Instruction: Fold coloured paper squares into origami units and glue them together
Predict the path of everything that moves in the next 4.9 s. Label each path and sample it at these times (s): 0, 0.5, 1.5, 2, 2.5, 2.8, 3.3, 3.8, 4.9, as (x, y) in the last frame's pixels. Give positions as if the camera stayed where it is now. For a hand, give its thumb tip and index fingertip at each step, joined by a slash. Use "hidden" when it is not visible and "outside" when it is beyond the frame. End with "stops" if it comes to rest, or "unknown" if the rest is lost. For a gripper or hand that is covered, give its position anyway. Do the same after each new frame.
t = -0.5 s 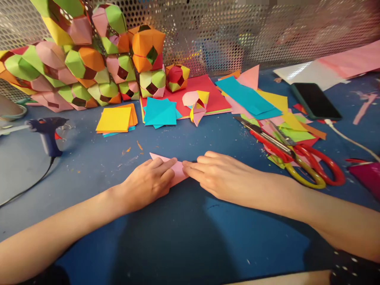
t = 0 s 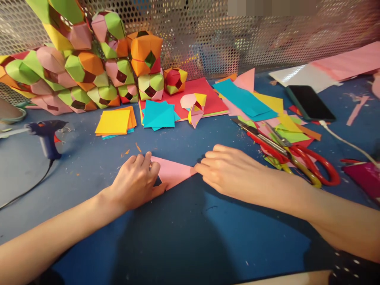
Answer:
pink origami paper square: (172, 171) (171, 170) (179, 152) (173, 159) (172, 167) (171, 168) stops
left hand: (165, 182)/(152, 171) (166, 181)/(161, 163) (159, 159)/(158, 155) (152, 156)/(154, 155) (149, 158)/(154, 157) (149, 158)/(154, 160) (147, 158)/(151, 163) stops
right hand: (206, 171)/(205, 179) (188, 168)/(185, 165) (185, 158)/(188, 159) (188, 158)/(196, 158) (187, 158)/(174, 156) (180, 160)/(172, 160) (180, 164)/(172, 168) (180, 164)/(174, 169) (179, 173)/(175, 174)

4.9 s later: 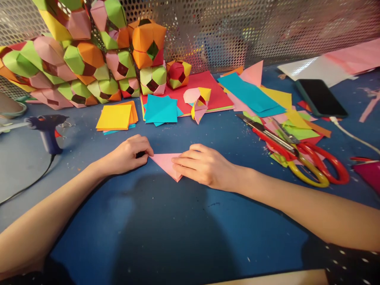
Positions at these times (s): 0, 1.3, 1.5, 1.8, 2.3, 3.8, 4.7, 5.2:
pink origami paper square: (170, 164) (171, 163) (172, 163) (174, 166) (177, 164) (171, 153) (173, 164) (173, 169)
left hand: (148, 155)/(153, 159) (146, 153)/(151, 157) (153, 152)/(159, 153) (163, 164)/(167, 167) (159, 165)/(157, 168) (162, 150)/(166, 140) (154, 150)/(160, 146) (159, 158)/(172, 158)
right hand: (181, 169)/(177, 170) (193, 178)/(176, 178) (193, 181)/(176, 182) (188, 168)/(175, 168) (209, 160)/(202, 164) (183, 152)/(184, 122) (184, 157)/(175, 136) (182, 162)/(168, 152)

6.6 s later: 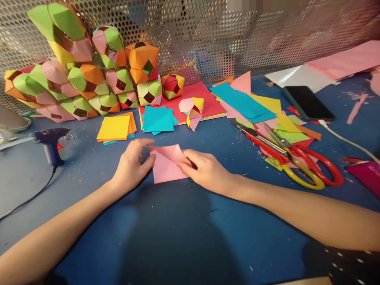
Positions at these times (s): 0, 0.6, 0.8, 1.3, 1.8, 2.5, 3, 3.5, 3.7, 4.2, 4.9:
pink origami paper square: (169, 164) (171, 170) (171, 168) (169, 171) (169, 167) (171, 170) (170, 168) (172, 175) (172, 164) (170, 164) (180, 180)
left hand: (153, 156)/(154, 145) (166, 163)/(162, 149) (166, 167)/(166, 152) (162, 165)/(163, 155) (163, 161)/(167, 152) (166, 166)/(171, 153) (167, 163)/(167, 154) (153, 150)/(157, 150) (162, 158)/(161, 158) (163, 160)/(163, 157) (171, 169)/(179, 170)
right hand: (181, 163)/(182, 167) (179, 160)/(180, 154) (180, 158)/(181, 155) (183, 163)/(181, 163) (181, 158)/(186, 159) (183, 159)/(185, 159) (182, 161)/(186, 161) (184, 167)/(179, 164) (182, 159)/(179, 149) (182, 154)/(181, 149) (183, 158)/(183, 161)

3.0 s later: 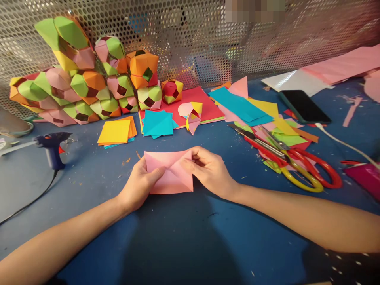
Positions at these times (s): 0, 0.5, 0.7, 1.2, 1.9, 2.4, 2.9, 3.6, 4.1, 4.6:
pink origami paper square: (170, 172) (172, 178) (172, 167) (170, 168) (179, 184) (181, 192) (176, 190) (174, 186) stops
left hand: (167, 166)/(167, 157) (153, 153)/(157, 154) (162, 161)/(161, 162) (163, 163)/(163, 160) (171, 173)/(179, 174) (177, 179)/(182, 183) (169, 170)/(171, 171) (168, 168)/(170, 169) (171, 171)/(171, 177) (174, 176)/(175, 175)
right hand: (181, 164)/(186, 165) (184, 170)/(179, 167) (182, 162)/(178, 153) (182, 158)/(181, 153) (183, 162)/(183, 164) (179, 172)/(180, 175) (180, 173)/(180, 176) (176, 170)/(182, 174) (177, 174)/(179, 175) (183, 175)/(177, 181)

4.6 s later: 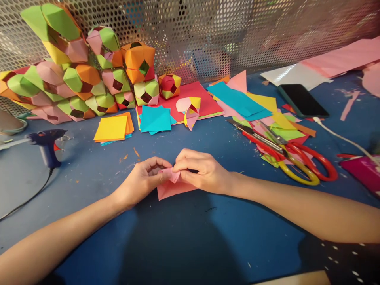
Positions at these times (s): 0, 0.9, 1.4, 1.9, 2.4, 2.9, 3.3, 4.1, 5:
left hand: (171, 172)/(172, 171) (171, 168)/(176, 168) (174, 173)/(175, 172) (177, 176)/(173, 177) (173, 175)/(169, 176) (172, 172)/(168, 174) (172, 171)/(171, 173) (168, 174)/(162, 175) (168, 179)/(164, 174)
right hand: (181, 171)/(174, 177) (179, 167)/(179, 171) (181, 172)/(182, 178) (176, 176)/(179, 180) (175, 177)/(174, 179) (174, 174)/(176, 176) (179, 168)/(177, 173) (178, 166)/(176, 164) (176, 173)/(179, 176)

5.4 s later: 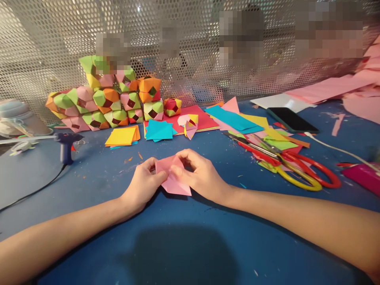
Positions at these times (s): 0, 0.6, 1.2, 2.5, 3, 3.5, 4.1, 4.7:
left hand: (167, 173)/(163, 173) (169, 173)/(162, 173) (169, 172)/(171, 172) (172, 168)/(175, 172) (168, 165)/(171, 170) (166, 162)/(172, 166) (173, 169)/(165, 174) (172, 172)/(167, 172)
right hand: (173, 169)/(174, 165) (175, 165)/(175, 160) (181, 169)/(177, 173) (177, 163)/(176, 169) (176, 165)/(174, 167) (177, 163)/(174, 167) (178, 162)/(174, 167) (177, 167)/(179, 163)

